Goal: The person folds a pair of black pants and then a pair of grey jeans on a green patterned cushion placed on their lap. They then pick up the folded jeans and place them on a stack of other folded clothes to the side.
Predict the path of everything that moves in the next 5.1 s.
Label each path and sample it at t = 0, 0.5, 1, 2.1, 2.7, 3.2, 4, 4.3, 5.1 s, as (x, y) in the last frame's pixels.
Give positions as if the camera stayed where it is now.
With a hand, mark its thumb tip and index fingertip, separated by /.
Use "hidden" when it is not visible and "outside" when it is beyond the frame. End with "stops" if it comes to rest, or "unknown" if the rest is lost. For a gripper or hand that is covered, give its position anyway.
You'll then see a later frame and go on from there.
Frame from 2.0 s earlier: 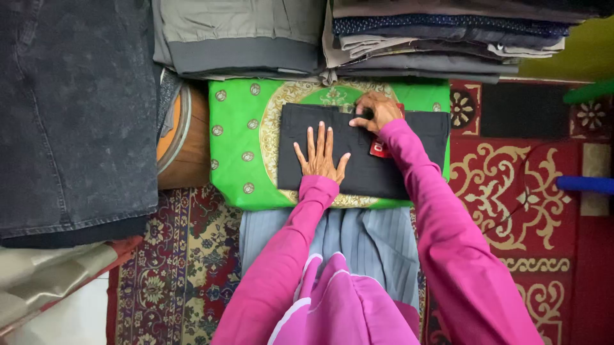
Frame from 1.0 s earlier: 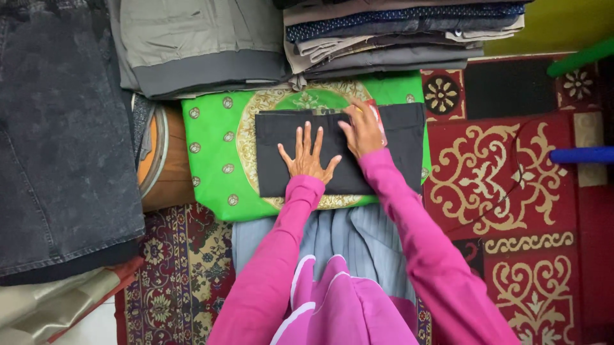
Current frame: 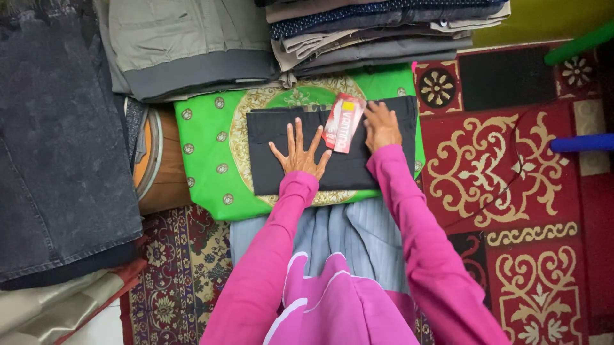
black pants with red tag: (332, 147) (332, 147) (329, 145) (328, 143) (328, 143) (328, 143) (333, 136) (330, 135) (322, 135)
left hand: (328, 151)/(321, 127) (326, 149)/(318, 125) (325, 151)/(316, 127) (325, 151)/(314, 127) (326, 148)/(313, 124) (324, 150)/(314, 126) (264, 172)/(248, 165) (273, 172)/(260, 168) (263, 162)/(257, 163)
right hand: (366, 122)/(363, 110) (335, 175)/(343, 151) (401, 171)/(412, 172) (351, 187)/(373, 161) (368, 127)/(383, 105) (378, 154)/(394, 136) (400, 133)/(411, 136) (395, 137)/(404, 136) (398, 141)/(407, 139)

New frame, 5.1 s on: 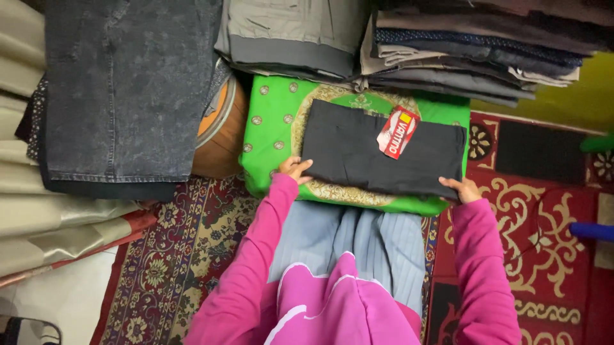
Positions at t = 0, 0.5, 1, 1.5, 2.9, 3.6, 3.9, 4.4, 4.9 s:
black pants with red tag: (382, 151) (384, 151) outside outside outside stops
grey acid-wash jeans: (127, 84) (127, 84) (127, 84) (127, 84) (127, 84) (127, 84) (127, 84) (118, 48) (100, 51)
left hand: (312, 160)/(303, 159) (310, 149)/(305, 142) outside (239, 15)/(223, 16) (242, 78)/(223, 63) (176, 94)/(189, 91) (186, 98)/(199, 99) (187, 88)/(210, 89) (103, 75)/(125, 82)
right hand: (441, 181)/(448, 181) (450, 184)/(458, 175) (358, 28)/(369, 7) (354, 26)/outside (315, 72)/(322, 34) (226, 80)/(234, 69) (208, 55)/(225, 57) (207, 57)/(213, 58) (171, 17)/(193, 19)

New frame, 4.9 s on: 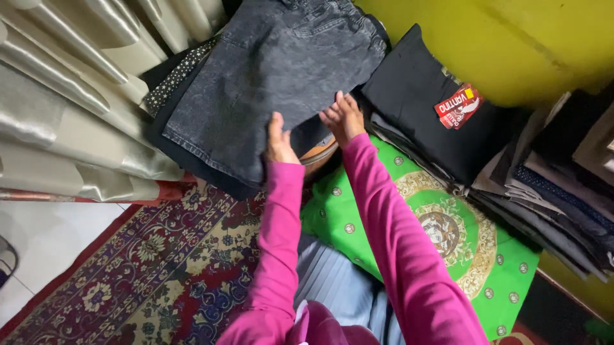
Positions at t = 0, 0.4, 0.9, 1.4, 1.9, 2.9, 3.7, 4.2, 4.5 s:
grey acid-wash jeans: (273, 86) (263, 101) (323, 165) (567, 246) (415, 248) (412, 257) (415, 254) (433, 257) (411, 250)
left hand: (279, 112)/(275, 117) (195, 171)/(192, 165) (175, 171)/(173, 167) (447, 140)/(424, 120) (324, 231)/(309, 207) (396, 197)/(397, 174) (369, 174)/(366, 167) (487, 224)/(473, 209) (389, 232)/(398, 226)
right hand: (337, 90)/(342, 94) (338, 94)/(347, 104) (435, 158)/(434, 155) outside (459, 339)/(467, 334) (448, 249)/(468, 240) (446, 243)/(464, 235) (442, 262)/(458, 271) (485, 321)/(502, 324)

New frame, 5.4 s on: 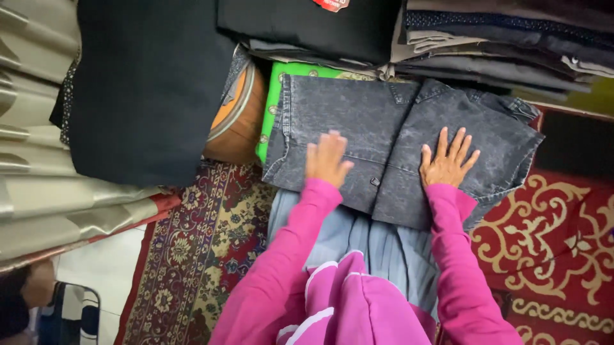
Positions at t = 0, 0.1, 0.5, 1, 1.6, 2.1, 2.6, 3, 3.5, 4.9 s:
grey acid-wash jeans: (393, 151) (393, 151) (393, 151) (393, 151) (393, 151) (393, 151) (387, 148) (382, 150) (363, 143) (371, 145)
left hand: (354, 164)/(345, 138) (319, 152)/(302, 129) (354, 172)/(356, 151) (395, 116)/(404, 106) (346, 138)/(336, 110) (360, 186)/(367, 164) (376, 198)/(386, 172) (344, 212)/(326, 193) (299, 179)/(303, 195) (383, 197)/(383, 191)
right hand: (425, 147)/(445, 129) (424, 146)/(444, 129) (421, 145)/(442, 128) (417, 146)/(438, 128) (416, 147)/(437, 129) (422, 161)/(442, 140) (467, 212)/(505, 211) (300, 169)/(301, 136) (347, 204)/(339, 184) (431, 190)/(434, 193)

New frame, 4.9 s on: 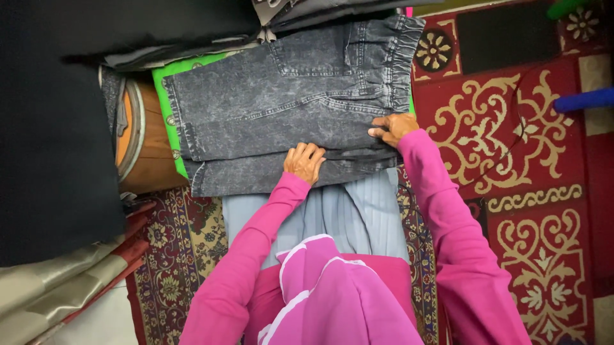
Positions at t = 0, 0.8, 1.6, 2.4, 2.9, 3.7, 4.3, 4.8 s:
left hand: (325, 156)/(325, 151) (320, 158)/(318, 156) (340, 143)/(344, 120) (325, 171)/(337, 152) (313, 166)/(314, 160) (370, 164)/(370, 161) (371, 188)/(388, 154) (332, 144)/(322, 114)
right hand: (372, 132)/(377, 133) (371, 133)/(377, 136) (361, 163)/(367, 135) (379, 173)/(394, 142) (390, 172)/(392, 149) (389, 169)/(414, 154) (396, 160)/(402, 157) (368, 135)/(379, 118)

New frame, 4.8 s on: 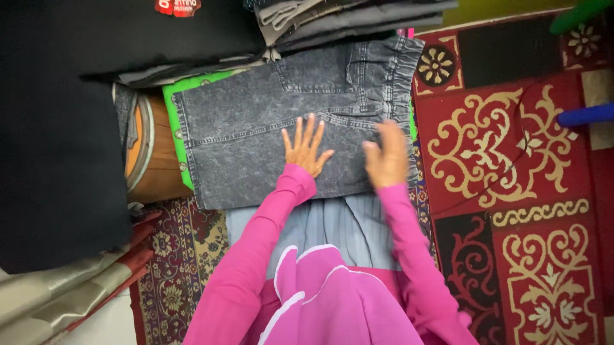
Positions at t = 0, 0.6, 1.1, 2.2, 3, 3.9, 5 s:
left hand: (333, 152)/(323, 123) (241, 134)/(222, 115) (241, 133)/(222, 116) (243, 132)/(224, 113) (264, 128)/(261, 108) (234, 98)/(215, 83) (221, 178)/(213, 169)
right hand: (367, 142)/(377, 126) (288, 128)/(295, 100) (327, 83)/(347, 54) (278, 111)/(289, 74) (278, 150)/(284, 122) (281, 141)/(282, 115) (279, 138)/(281, 113)

